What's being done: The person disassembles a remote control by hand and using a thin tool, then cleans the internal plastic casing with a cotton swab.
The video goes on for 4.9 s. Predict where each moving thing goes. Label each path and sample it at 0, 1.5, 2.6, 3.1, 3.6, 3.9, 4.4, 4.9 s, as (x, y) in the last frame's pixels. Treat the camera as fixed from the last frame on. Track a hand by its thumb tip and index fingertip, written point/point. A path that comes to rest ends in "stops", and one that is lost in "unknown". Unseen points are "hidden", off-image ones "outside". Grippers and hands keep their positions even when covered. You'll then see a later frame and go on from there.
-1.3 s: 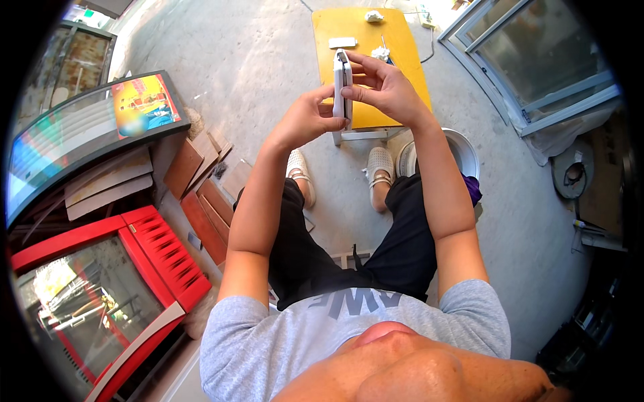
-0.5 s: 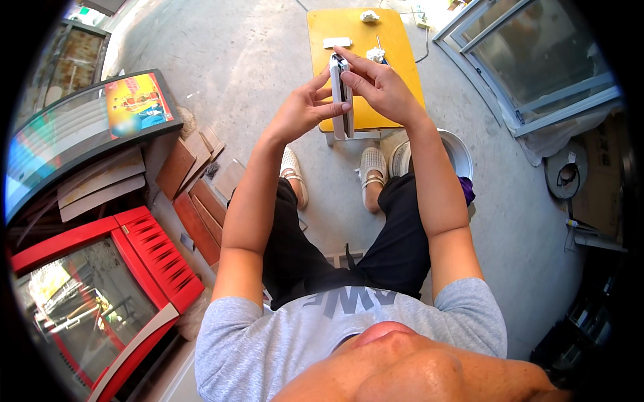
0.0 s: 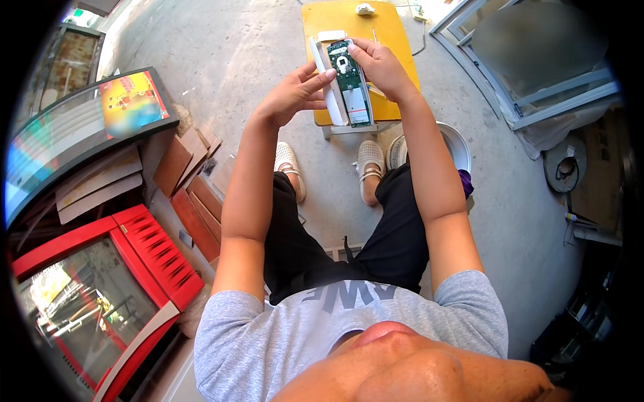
white plastic remote back casing: (328, 82) (283, 74) (289, 83) (297, 98) (301, 103) (301, 103) (292, 96) (278, 100)
remote front half with green circuit board: (351, 83) (321, 99) stops
thin tool with blue and clear handle: (376, 90) (376, 90) (367, 75) (317, 45) (317, 68) (316, 67) (313, 62) (382, 11)
left hand: (333, 68)/(334, 67) (259, 54)/(293, 54) (262, 60)/(300, 46) (278, 64)/(320, 64) (287, 67)/(315, 50) (287, 66)/(316, 50) (277, 56)/(311, 42) (269, 63)/(305, 47)
right hand: (349, 47)/(340, 48) (390, 40)/(388, 41) (382, 81)/(388, 79) (349, 63)/(336, 43) (341, 84)/(326, 70) (343, 82)/(326, 68) (336, 74)/(323, 61) (407, 36)/(391, 18)

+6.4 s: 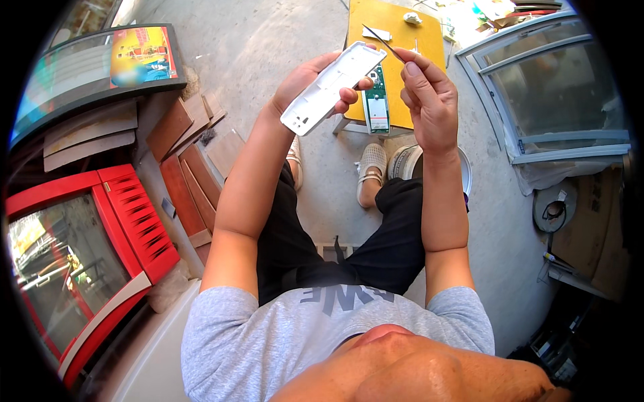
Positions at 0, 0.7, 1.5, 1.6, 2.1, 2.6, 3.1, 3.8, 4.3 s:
white plastic remote back casing: (333, 87) (332, 86) (321, 75) (319, 71) (321, 60) stops
thin tool with blue and clear handle: (388, 46) (340, 91) (385, 46) (359, 58) (331, 84) (323, 86) (321, 87) (334, 90) (327, 89)
left hand: (334, 52)/(372, 55) (331, 53)/(364, 59) (316, 45)/(342, 50) (315, 40)/(341, 43) (301, 33)/(341, 29) (298, 29)/(326, 10) (301, 32)/(322, 9) (309, 30)/(325, 8) (309, 31)/(325, 9)
right hand: (402, 68)/(386, 56) (360, 103)/(351, 92) (394, 73)/(377, 60) (383, 78)/(369, 63) (352, 106)/(340, 87) (346, 113)/(331, 90) (344, 113)/(328, 92) (356, 114)/(342, 96) (348, 112)/(333, 92)

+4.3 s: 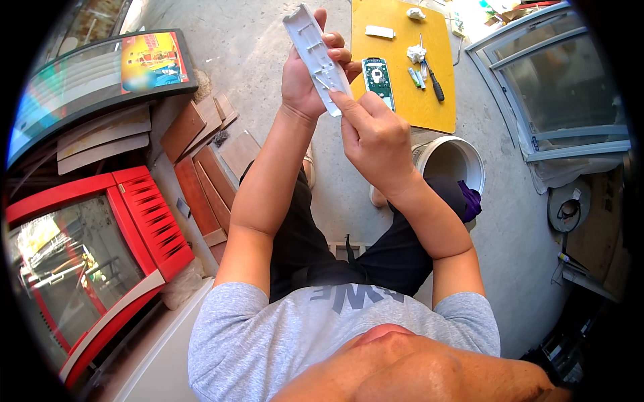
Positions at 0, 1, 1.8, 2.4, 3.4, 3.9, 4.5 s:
white plastic remote back casing: (319, 60) (306, 56) (309, 58) (313, 57) (324, 63) (324, 65) (332, 68)
thin tool with blue and clear handle: (328, 89) (332, 104) (335, 74) (326, 88) (367, 60) (370, 80) (341, 70)
left hand: (309, 32)/(322, 10) (284, 31)/(297, 4) (285, 30)/(307, 6) (291, 32)/(314, 7) (289, 38)/(321, 26) (279, 43)/(322, 29) (309, 36)/(343, 25)
right hand: (350, 111)/(334, 92) (357, 122)/(344, 110) (357, 97)/(345, 80) (347, 108)/(334, 92) (382, 77)/(378, 67) (388, 82)/(386, 77) (364, 92)/(349, 71)

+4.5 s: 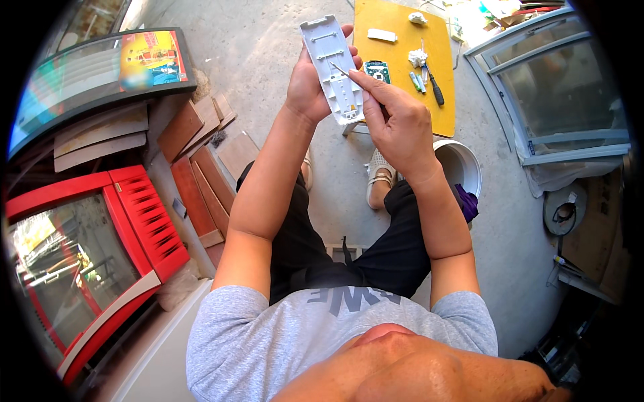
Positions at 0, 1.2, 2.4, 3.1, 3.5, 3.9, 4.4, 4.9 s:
white plastic remote back casing: (334, 70) (353, 82) (351, 80) (346, 78) stops
left hand: (313, 38)/(347, 28) (344, 56)/(372, 49) (342, 55)/(367, 46) (336, 54)/(359, 42) stops
right hand: (367, 95)/(353, 74) (361, 91)/(350, 67) (368, 102)/(354, 82) (362, 105)/(347, 84) (357, 108)/(340, 84) (360, 110)/(342, 85) (357, 107)/(341, 82) (362, 105)/(344, 83)

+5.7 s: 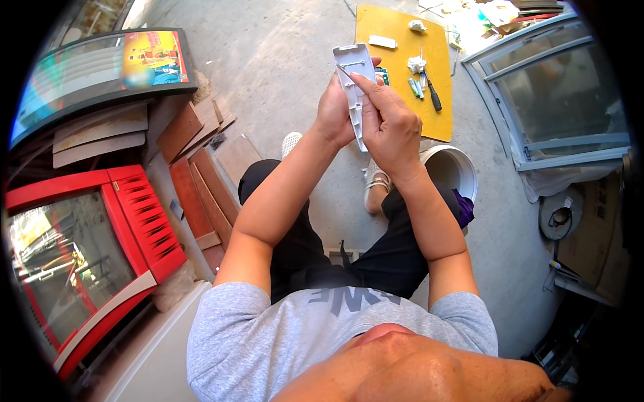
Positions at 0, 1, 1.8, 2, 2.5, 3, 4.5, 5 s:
white plastic remote back casing: (356, 93) (341, 106) (337, 103) (336, 106) (330, 104) (318, 86) (299, 99) (329, 89)
thin tool with blue and clear handle: (348, 72) (369, 65) (353, 77) (342, 87) (411, 49) (415, 103) hidden hidden
left hand: (346, 66)/(372, 59) (345, 66)/(384, 66) (344, 66)/(376, 61) (345, 68)/(376, 63) (332, 60)/(368, 59) (296, 57)/(324, 58) (232, 81)/(277, 52) (274, 74)/(305, 61)
right hand: (368, 96)/(355, 73) (388, 87)/(375, 68) (379, 99)/(359, 82) (378, 100)/(356, 83) (423, 74)/(412, 56) (424, 105)/(424, 100) (331, 135)/(317, 103) (368, 100)/(319, 103)

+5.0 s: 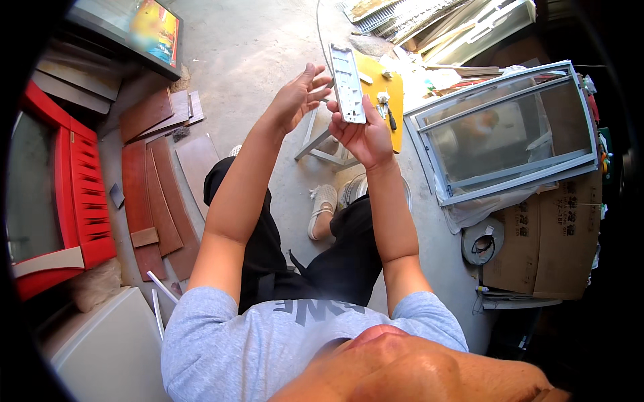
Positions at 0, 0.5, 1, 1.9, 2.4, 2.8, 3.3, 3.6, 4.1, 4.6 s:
white plastic remote back casing: (347, 83) (330, 109) (340, 116) (343, 113) (342, 114) (341, 113) (333, 111) (336, 111) (341, 118) (342, 122)
thin tool with blue and clear handle: hidden hidden (389, 127) (389, 127) (389, 127) (389, 127) (367, 123) (387, 114) (354, 114) (352, 115)
left hand: (310, 64)/(322, 68) (318, 87)/(344, 93) (337, 97)/(356, 110) (340, 92)/(351, 113) (341, 94)/(355, 112) (340, 95)/(348, 114) (330, 89)/(348, 100) (333, 90)/(354, 101) (334, 98)/(357, 106) (335, 99)/(356, 112)
right hand: (368, 96)/(337, 91) (357, 106)/(355, 104) (354, 124)/(351, 120) (353, 123)/(351, 118) (352, 123)/(349, 122) (351, 125)/(349, 124) (371, 125)/(374, 125) (378, 124)/(380, 117) (357, 133)/(354, 116) (354, 135)/(351, 116)

